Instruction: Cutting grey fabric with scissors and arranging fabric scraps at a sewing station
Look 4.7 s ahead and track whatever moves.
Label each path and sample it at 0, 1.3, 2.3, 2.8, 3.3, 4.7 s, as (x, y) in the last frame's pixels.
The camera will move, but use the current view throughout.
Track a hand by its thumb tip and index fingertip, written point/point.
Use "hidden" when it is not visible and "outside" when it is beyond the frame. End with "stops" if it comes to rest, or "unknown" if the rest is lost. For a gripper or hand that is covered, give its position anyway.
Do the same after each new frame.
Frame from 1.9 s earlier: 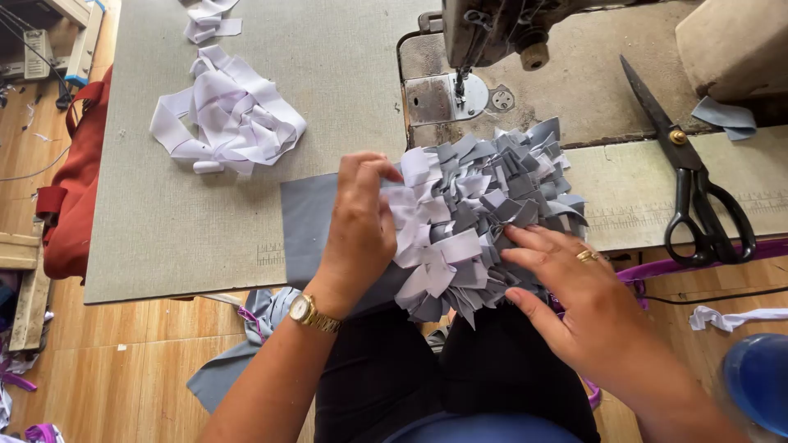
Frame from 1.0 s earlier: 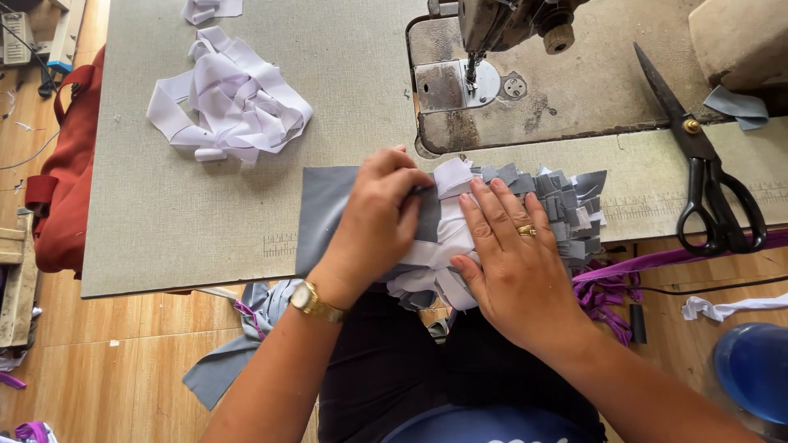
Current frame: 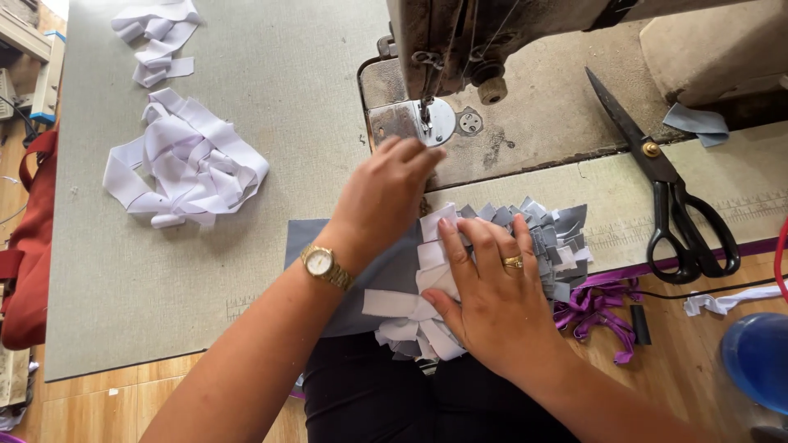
left hand: (420, 172)/(443, 151) (426, 173)/(428, 173) (414, 134)/(414, 132) (420, 133)/(409, 136) (421, 132)/(406, 135) (412, 284)/(411, 230)
right hand: (422, 289)/(442, 223) (418, 287)/(440, 220) (419, 289)/(441, 221) (417, 289)/(442, 222) (418, 289)/(441, 222) (449, 289)/(468, 258)

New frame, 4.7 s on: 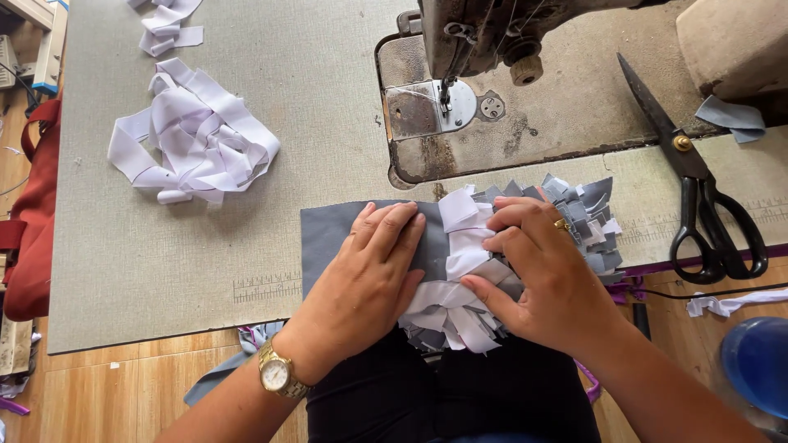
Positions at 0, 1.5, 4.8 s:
grey and white shaggy fabric mat: (462, 261) (478, 225) (509, 220)
left hand: (424, 275)/(426, 219) (453, 176)/(436, 105) (357, 326)/(373, 317)
right hand: (464, 281)/(486, 250) (482, 155)/(491, 119) (585, 357)/(577, 343)

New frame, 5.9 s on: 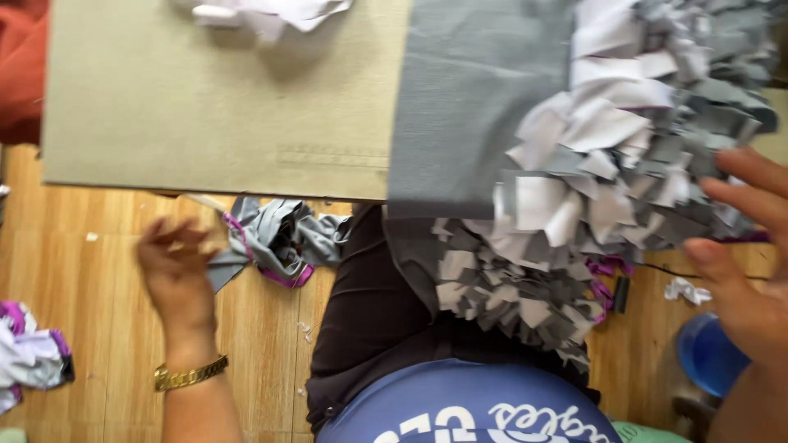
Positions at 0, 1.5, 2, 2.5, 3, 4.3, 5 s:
long grey fabric piece: hidden hidden hidden hidden (273, 243) (264, 271) (574, 195)
left hand: (190, 237)/(169, 227) (168, 269)/(183, 263) (309, 294)/(313, 292) (315, 326)/(321, 329) (275, 249)/(272, 245) (235, 338)/(235, 255) (329, 255)/(332, 217)
right hand: (685, 236)/(704, 178) (378, 234)/(338, 151) (346, 208)/(310, 174) (329, 204)/(286, 167) (326, 192)/(276, 157) (309, 316)/(272, 208) outside

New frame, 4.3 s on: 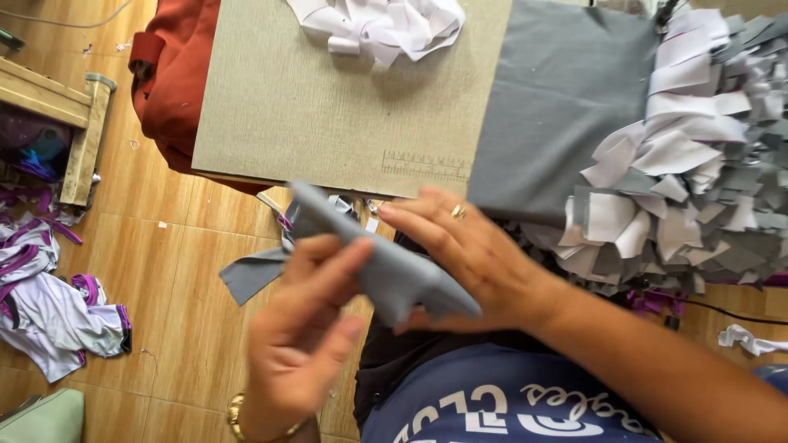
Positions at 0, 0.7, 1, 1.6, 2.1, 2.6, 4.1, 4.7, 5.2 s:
bunch of white fabric strips: (379, 25) (379, 25) outside outside outside (664, 120) outside stops
long grey fabric piece: (379, 265) (643, 228) (587, 218) (624, 199) (617, 197) (622, 215) (685, 184) (654, 208) (598, 198)
left hand: (354, 316)/(358, 250) (422, 258)/(428, 227) (415, 72)/outside outside (331, 21)/outside (618, 130)/(664, 102) (511, 262)/(503, 237) (459, 209)/(468, 203) (463, 199)/(467, 213)
right hand: (401, 308)/(388, 216) outside (697, 173)/(688, 146) (703, 177)/(693, 153) (702, 173)/(686, 149) (688, 182)/(681, 150) (776, 168)/outside outside/(783, 157) (738, 185)/(747, 151)

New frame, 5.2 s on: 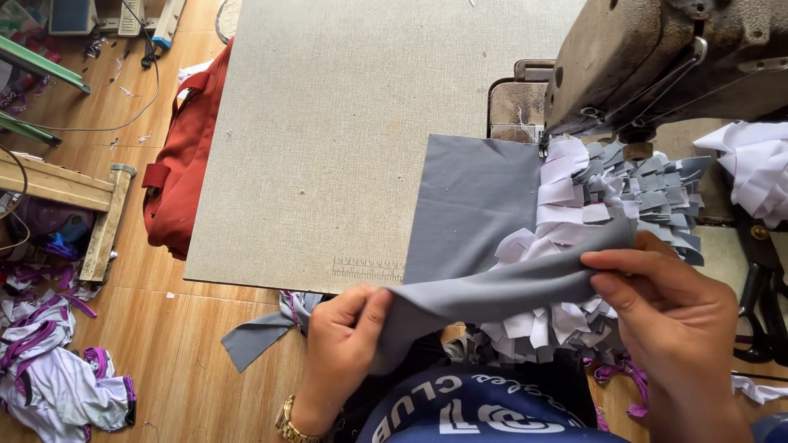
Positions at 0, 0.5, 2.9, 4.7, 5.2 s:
long grey fabric piece: (492, 295) (496, 343) (341, 190) (390, 347) (492, 371)
left hand: (389, 299)/(397, 308) (489, 348)/(496, 321) outside (366, 408)/(366, 391) (256, 368)/(242, 357)
right hand: (596, 282)/(599, 256) (510, 363)/(513, 309) (499, 301)/(496, 289) unknown

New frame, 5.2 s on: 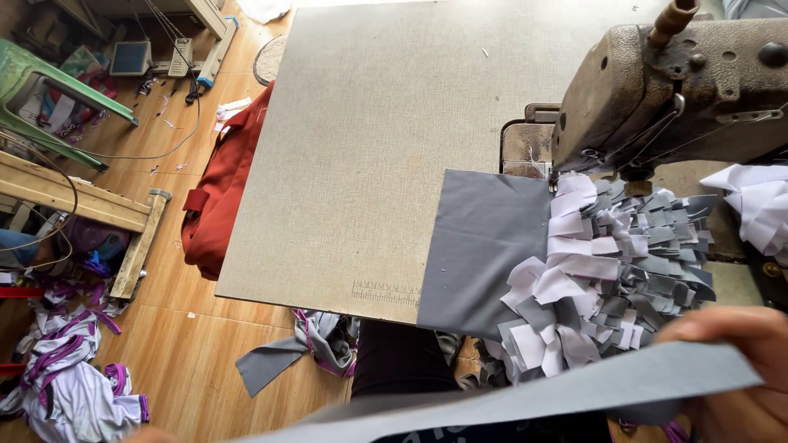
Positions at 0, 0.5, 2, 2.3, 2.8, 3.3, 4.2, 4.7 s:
black tailor scissors: (770, 277) (770, 277) (765, 332) (699, 364) (542, 391) (509, 353) (480, 309) (462, 284)
long grey fabric piece: (505, 404) (346, 206) (383, 174) (351, 186) stops
right hand: (704, 355)/(696, 331) (566, 341)/(558, 333) (719, 397)/(752, 396) outside outside outside/(553, 434) (505, 387)/(546, 400) (480, 355)/(525, 369)

